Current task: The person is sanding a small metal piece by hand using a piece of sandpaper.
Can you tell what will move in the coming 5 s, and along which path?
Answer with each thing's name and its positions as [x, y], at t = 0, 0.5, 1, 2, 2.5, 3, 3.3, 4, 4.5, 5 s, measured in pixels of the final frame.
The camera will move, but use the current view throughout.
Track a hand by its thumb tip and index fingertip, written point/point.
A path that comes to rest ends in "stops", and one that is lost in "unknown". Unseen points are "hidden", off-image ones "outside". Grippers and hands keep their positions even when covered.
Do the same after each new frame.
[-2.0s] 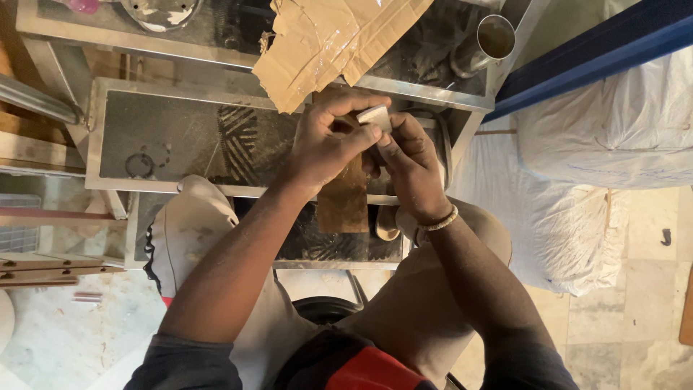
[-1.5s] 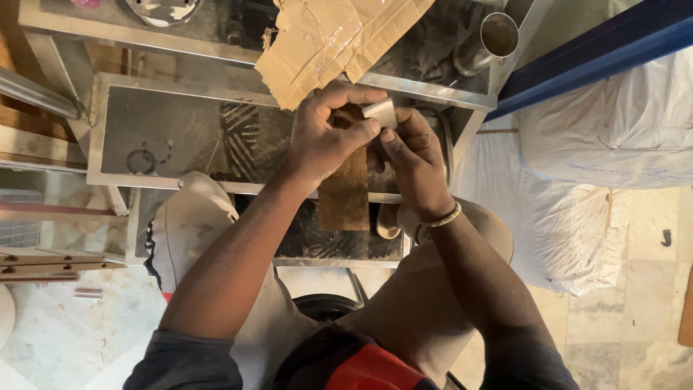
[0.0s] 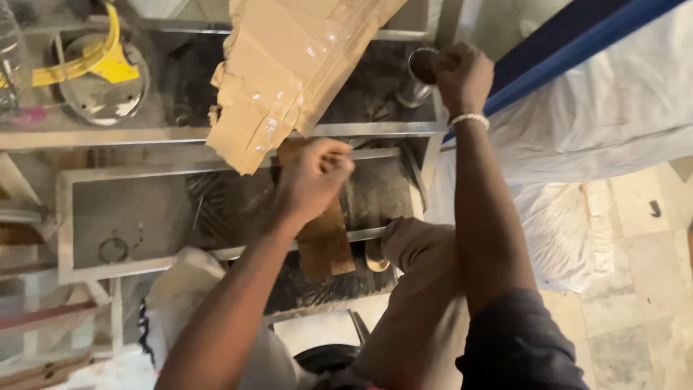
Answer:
small flat metal blade: hidden hidden hidden [321, 152] [320, 142] [330, 181] [329, 171] [337, 169] [338, 168] [330, 171]
left hand: [350, 161]/[348, 150] [364, 172]/[361, 156] [341, 172]/[335, 155] [304, 149]/[290, 145] [320, 156]/[297, 135] [321, 166]/[317, 166] [320, 165]/[318, 158] [320, 163]/[324, 156] [307, 179]/[318, 145] [312, 183]/[321, 148]
right hand: [442, 56]/[446, 51] [420, 66]/[418, 57] [439, 63]/[439, 57] [331, 143]/[329, 142] [348, 131]/[344, 129] [337, 159]/[329, 168] [341, 153]/[329, 163] [356, 153]/[340, 157] [358, 153]/[333, 160] [347, 162]/[338, 165]

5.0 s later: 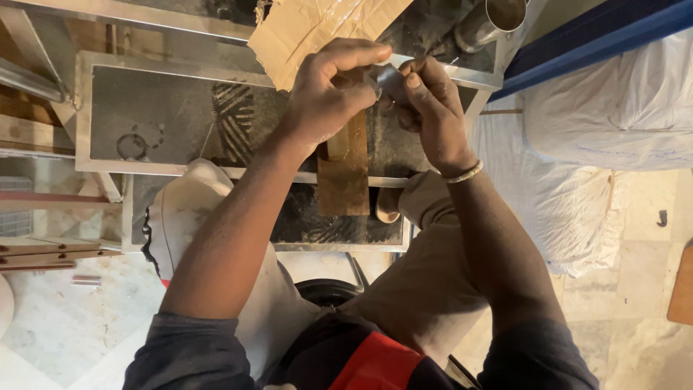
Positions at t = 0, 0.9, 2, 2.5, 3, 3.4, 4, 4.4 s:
small flat metal blade: [391, 83] [391, 82] [399, 86] [399, 86] [398, 89] [500, 4] hidden hidden
left hand: [368, 95]/[386, 56] [365, 103]/[380, 60] [378, 74]/[381, 55] [371, 72]/[366, 71] [384, 80]/[379, 74] [394, 74]/[391, 64] [392, 70]/[388, 60] [387, 71]/[383, 61]
right hand: [414, 74]/[402, 78] [409, 72]/[402, 82] [421, 70]/[406, 80] [422, 70]/[409, 83] [419, 70]/[405, 82] [529, 9]/outside [499, 7]/[497, 2] [511, 4]/outside

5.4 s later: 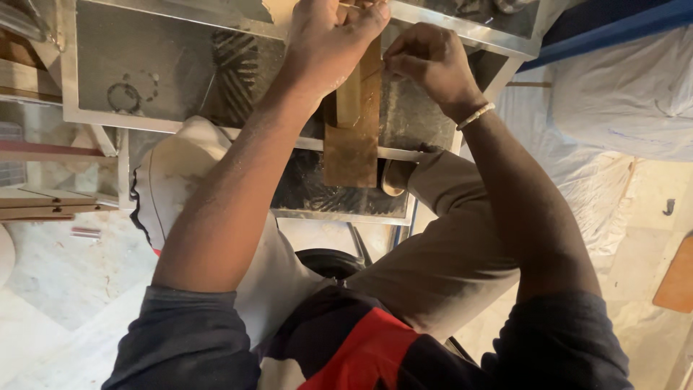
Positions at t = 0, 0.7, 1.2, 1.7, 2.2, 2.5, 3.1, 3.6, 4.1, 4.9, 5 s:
small flat metal blade: hidden [352, 83] [354, 50] [349, 52] [354, 53] [355, 89] [360, 53] [359, 53] [356, 58] [354, 89] [354, 56]
left hand: [387, 9]/[375, 13] [354, 119]/[357, 94] [363, 95]/[349, 79] [365, 99]/[348, 71] [371, 97]/[350, 78] [367, 138]/[353, 91] [373, 105]/[354, 82] [368, 97]/[350, 80] [367, 103]/[348, 82] [360, 134]/[351, 97] [365, 105]/[351, 84]
right hand: [394, 61]/[391, 55] [355, 86]/[361, 71] [366, 56]/[352, 42] [365, 56]/[354, 44] [371, 58]/[358, 40] [370, 96]/[356, 70] [375, 59]/[368, 42] [373, 64]/[368, 51] [373, 67]/[363, 57] [375, 92]/[360, 74] [370, 66]/[356, 49]

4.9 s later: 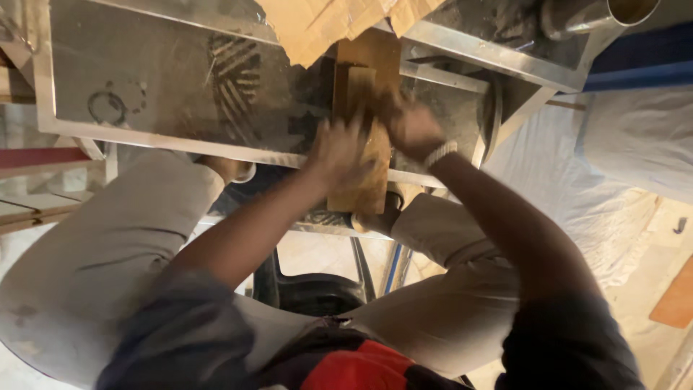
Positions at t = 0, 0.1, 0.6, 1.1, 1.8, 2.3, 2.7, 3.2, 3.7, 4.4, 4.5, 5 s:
small flat metal blade: [369, 114] [372, 76] [375, 70] [400, 192] [473, 213] [490, 189] [488, 194] [492, 210] [479, 205] [486, 203] [494, 200] [470, 208]
left hand: [373, 165]/[364, 122] [380, 133]/[365, 105] [380, 117]/[359, 100] [375, 193]/[364, 185] [482, 183]/[478, 181] [466, 177]/[467, 160] [476, 198]/[490, 152] [501, 225]/[525, 173] [479, 220]/[502, 164] [449, 168]/[446, 158] [456, 170]/[452, 152] [473, 198]/[456, 158]
right hand: [393, 118]/[377, 97] [388, 88]/[374, 68] [391, 80]/[380, 58] [422, 207]/[406, 189] [495, 220]/[465, 200] [516, 209]/[483, 186] [496, 207]/[464, 189] [501, 218]/[465, 204] [488, 219]/[457, 210] [494, 216]/[467, 210] [503, 218]/[473, 204] [467, 241]/[457, 212]

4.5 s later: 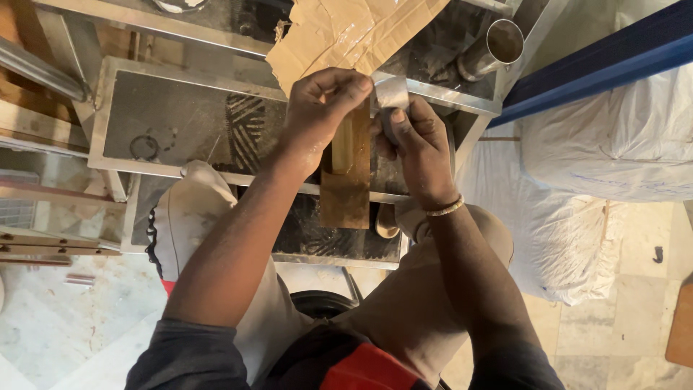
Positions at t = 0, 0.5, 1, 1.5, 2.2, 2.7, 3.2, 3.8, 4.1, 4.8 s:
small flat metal blade: [392, 102] [382, 113] [376, 121] [383, 109] [389, 104] [386, 104] [388, 105] [386, 111] stops
left hand: [369, 90]/[370, 88] [375, 94]/[368, 83] [385, 103]/[374, 96] [385, 129]/[369, 89] [394, 130]/[372, 82] [384, 139]/[373, 88] [393, 143]/[381, 90] [371, 101]/[359, 70] [383, 138]/[371, 81] [375, 94]/[366, 69]
right hand: [399, 111]/[383, 110] [387, 141]/[376, 119] [439, 107]/[368, 109] [447, 100]/[382, 106] [457, 95]/[382, 88] [437, 90]/[375, 89] [455, 87]/[376, 93] [444, 90]/[372, 94] stops

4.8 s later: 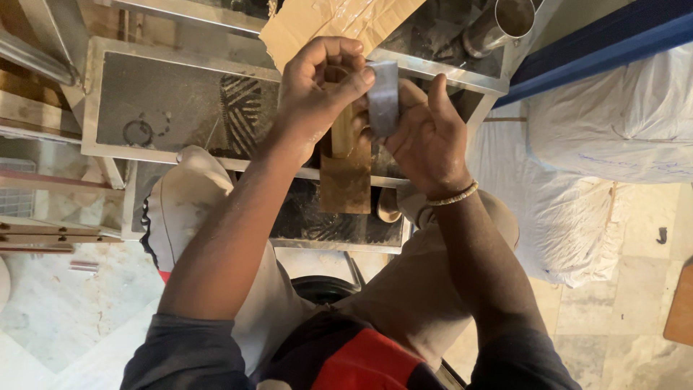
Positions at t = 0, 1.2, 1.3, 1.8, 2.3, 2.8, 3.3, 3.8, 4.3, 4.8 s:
small flat metal blade: [382, 97] [370, 97] [365, 96] [364, 109] [379, 98] [390, 94] [380, 100] [380, 97] [406, 67] [534, 15]
left hand: [371, 79]/[363, 52] [384, 129]/[368, 48] [382, 125]/[369, 47] [382, 99]/[358, 40] [381, 139]/[373, 50] [373, 90]/[371, 67] [378, 98]/[378, 81] [375, 83]/[374, 79] [381, 66]/[383, 63] [391, 78]/[385, 75]
right hand: [450, 75]/[368, 80] [443, 76]/[357, 90] [438, 84]/[354, 95] [443, 84]/[349, 91] [458, 73]/[364, 87] [418, 83]/[380, 79] [389, 119]/[375, 99] [382, 114]/[373, 110] [416, 81]/[414, 64] [552, 22]/[559, 5]

